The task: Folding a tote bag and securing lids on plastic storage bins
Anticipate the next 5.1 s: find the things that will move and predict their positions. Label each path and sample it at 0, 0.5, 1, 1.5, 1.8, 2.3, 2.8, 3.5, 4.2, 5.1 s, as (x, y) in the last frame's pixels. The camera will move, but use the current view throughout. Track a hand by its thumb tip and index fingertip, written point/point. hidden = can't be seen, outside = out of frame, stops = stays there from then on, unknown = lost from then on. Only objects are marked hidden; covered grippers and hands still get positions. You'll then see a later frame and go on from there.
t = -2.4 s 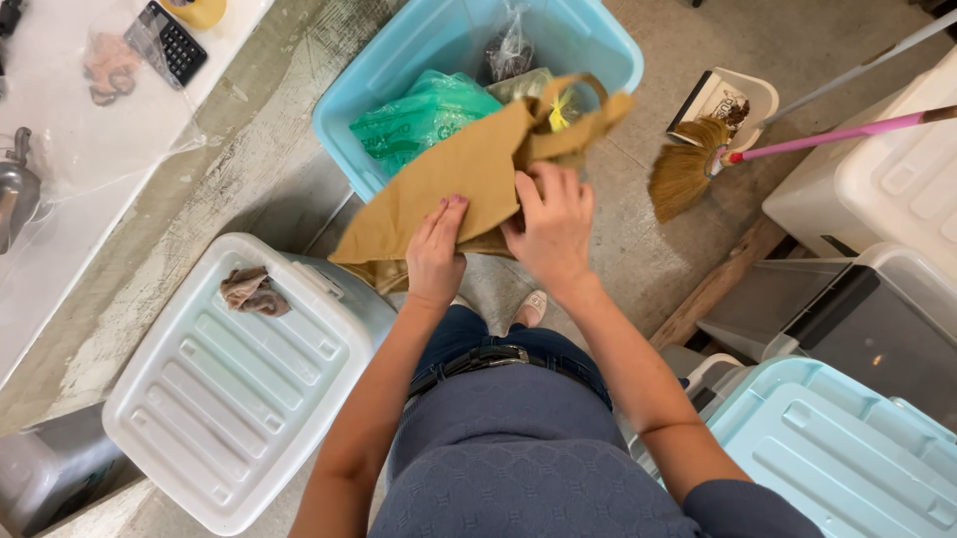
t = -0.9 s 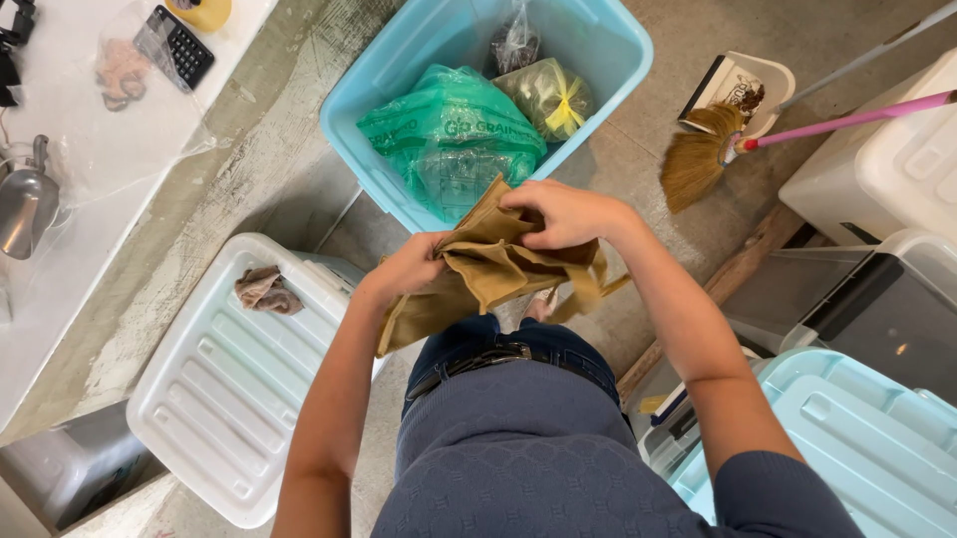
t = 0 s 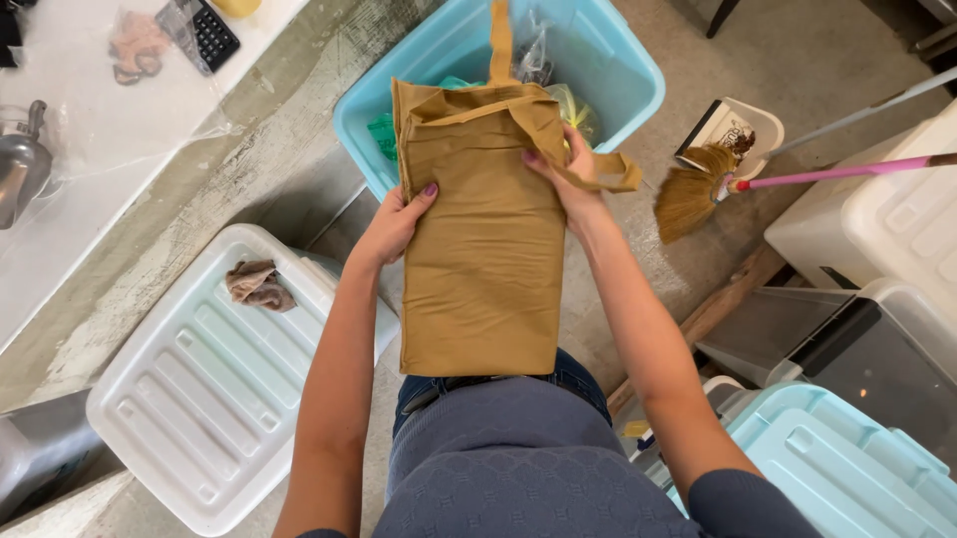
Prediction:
tan fabric tote bag: (481, 236) (389, 229) (278, 265) (249, 271) (235, 197) (152, 84) outside outside outside outside
roll of tan packing tape with black marker: (236, 4) (236, 4) (236, 4) (236, 4) (236, 4) (236, 4) (236, 4) (236, 4) hidden outside
left hand: (443, 183)/(450, 183) (291, 186)/(318, 189) (175, 210)/(218, 214) (164, 191)/(199, 202) (99, 132)/(144, 143) (32, 73)/outside outside outside outside outside
right hand: (524, 152)/(551, 121) (392, 83)/(405, 98) (197, 163)/(190, 179) (193, 98)/(163, 109) (198, 95)/(218, 115) outside outside outside outside (259, 11)/(263, 2)

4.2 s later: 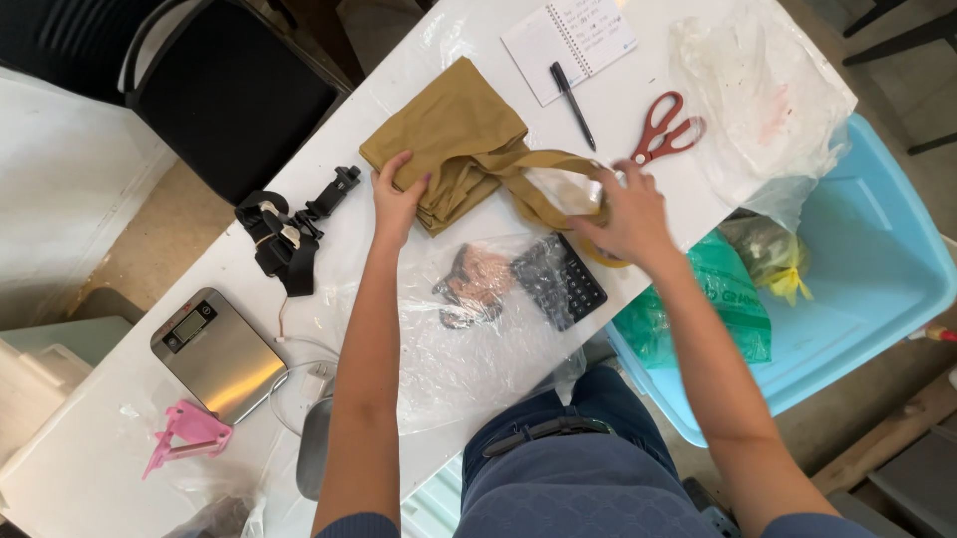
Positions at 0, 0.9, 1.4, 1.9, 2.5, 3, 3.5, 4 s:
roll of tan packing tape with black marker: hidden (640, 232) (487, 101) (470, 136) stops
red-handled scissors: (658, 138) (658, 138) (477, 186) (487, 202) (479, 201) stops
left hand: (429, 175)/(408, 150) (459, 188)/(421, 151) (457, 188)/(415, 143) (448, 182)/(402, 136) (436, 231)/(435, 230) (449, 295)/(436, 286) (453, 286)/(441, 280) (454, 284)/(443, 277)
right hand: (569, 226)/(593, 176) (638, 271)/(643, 261) (490, 153)/(493, 139) (463, 182)/(465, 153) (539, 178)/(546, 154) (596, 217)/(609, 209) (597, 213)/(613, 204) (598, 214)/(613, 201)

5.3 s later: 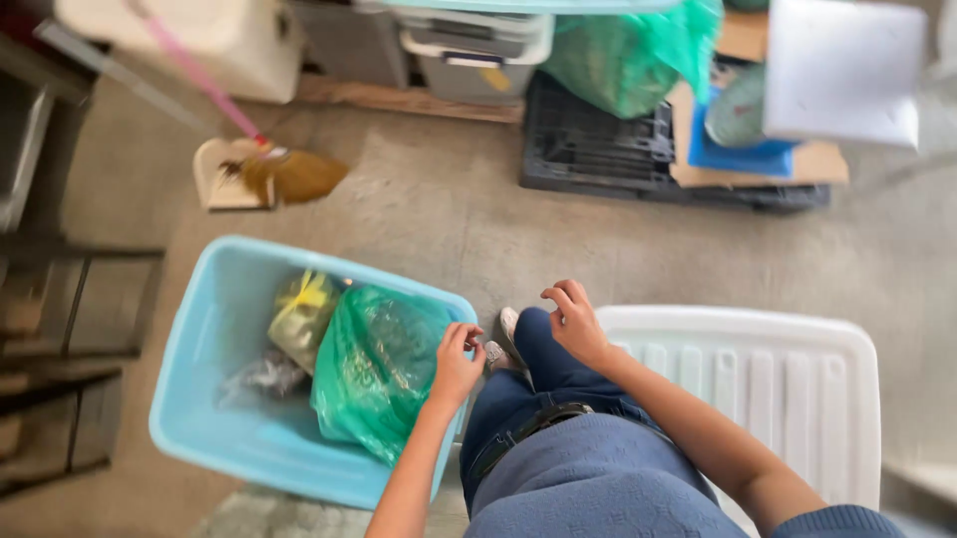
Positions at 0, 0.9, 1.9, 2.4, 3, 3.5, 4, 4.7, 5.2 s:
left hand: (479, 347)/(481, 334) (613, 155)/(629, 119) (569, 117)/(581, 134) (463, 175)/(475, 194) (400, 210)/(408, 233) (398, 205)/(406, 227) (375, 163)/(384, 186) (350, 126)/(356, 156) (342, 107)/(340, 144)
right hand: (561, 309)/(543, 296) (697, 207)/(703, 182) (552, 203)/(570, 204) (428, 237)/(452, 228) (358, 248)/(373, 249) (353, 240)/(365, 240) (320, 204)/(330, 206) (313, 183)/(324, 188) (317, 180)/(331, 184)

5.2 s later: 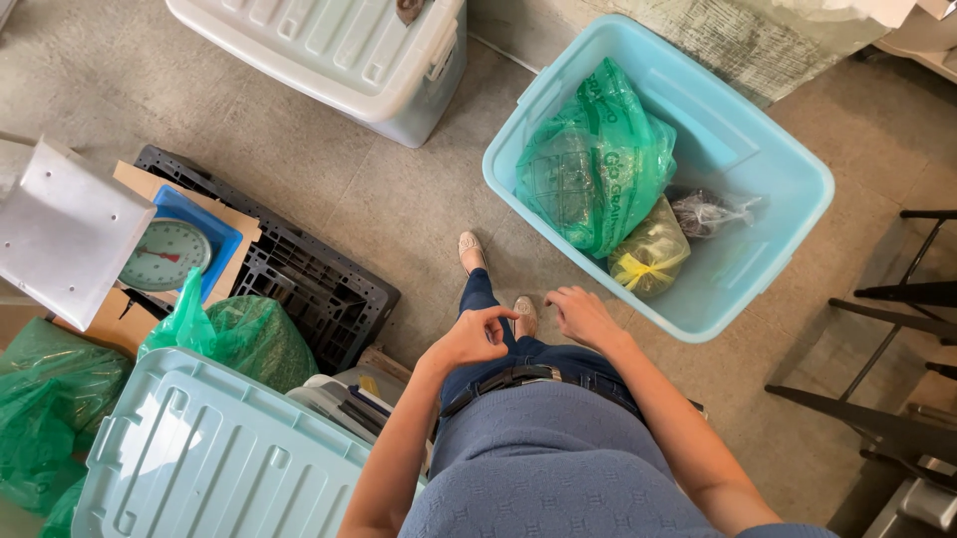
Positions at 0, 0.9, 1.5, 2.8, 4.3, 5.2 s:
left hand: (499, 349)/(518, 320) (510, 327)/(514, 315) (523, 284)/(517, 290) (542, 283)/(538, 274) (534, 287)/(540, 285) (529, 281)/(527, 279)
right hand: (560, 314)/(550, 307) (535, 312)/(530, 308) (523, 286)/(529, 280) (538, 276)/(553, 286) (550, 272)/(542, 286) (557, 268)/(535, 278)

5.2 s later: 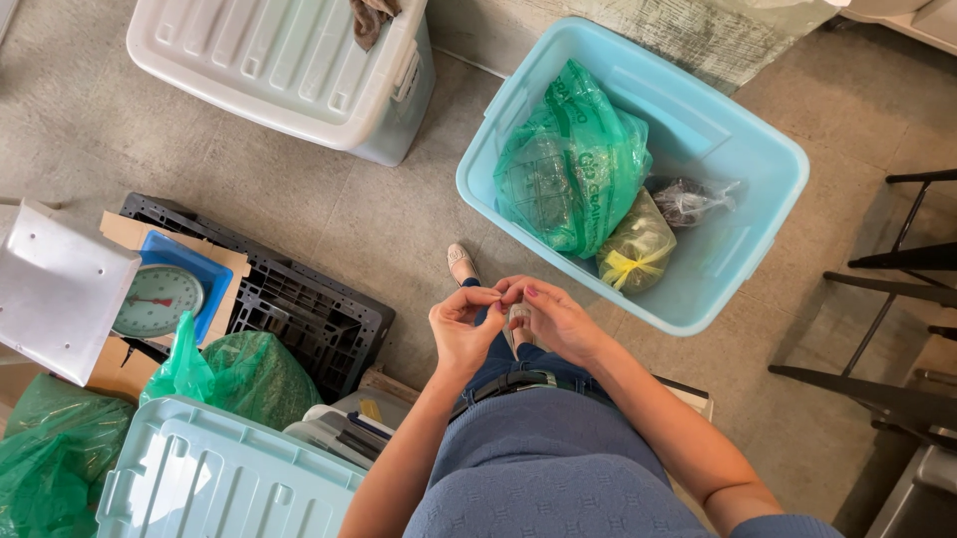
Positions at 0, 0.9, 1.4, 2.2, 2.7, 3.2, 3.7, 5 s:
light blue plastic bin lid: (227, 481) (227, 481) (227, 481) (227, 481) outside outside outside (119, 279)
left hand: (499, 304)/(497, 303) (460, 341)/(455, 337) (346, 415)/(339, 414) outside outside outside outside (366, 368)/(364, 297)
right hand: (525, 289)/(505, 301) (468, 316)/(461, 339) (346, 375)/(353, 401) (316, 427)/(331, 416) (332, 413)/(325, 397) (293, 440)/(269, 434) (239, 375)/(213, 375) (246, 380)/(248, 310)

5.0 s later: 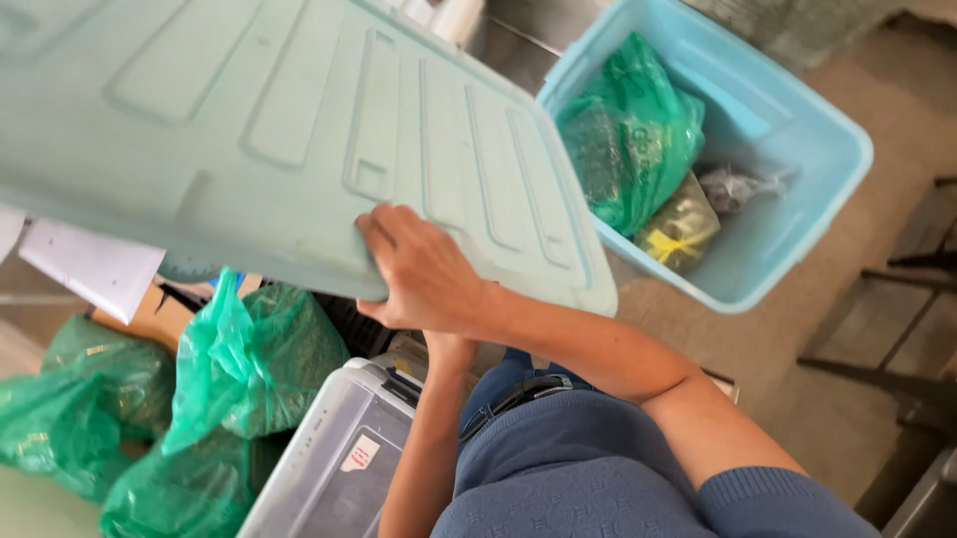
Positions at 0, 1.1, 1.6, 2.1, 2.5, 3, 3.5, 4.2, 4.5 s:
light blue plastic bin lid: (329, 149) (700, 106) (682, 134) (700, 134) (687, 148) (672, 155) stops
left hand: (458, 303)/(452, 238) (618, 251)/(603, 209) (665, 250)/(640, 216) (668, 265)/(649, 243) (682, 254)/(638, 266) (532, 164)/(514, 153) (561, 113)/(528, 111) (551, 133)/(521, 138) (548, 132)/(510, 122)
right hand: (352, 300)/(364, 229) (922, 199)/(898, 219) (837, 192)/(849, 221) (858, 172)/(880, 194) (825, 197)/(849, 212) (765, 282)/(763, 314) (740, 296)/(725, 327) (756, 288)/(746, 327) (764, 284)/(768, 324)

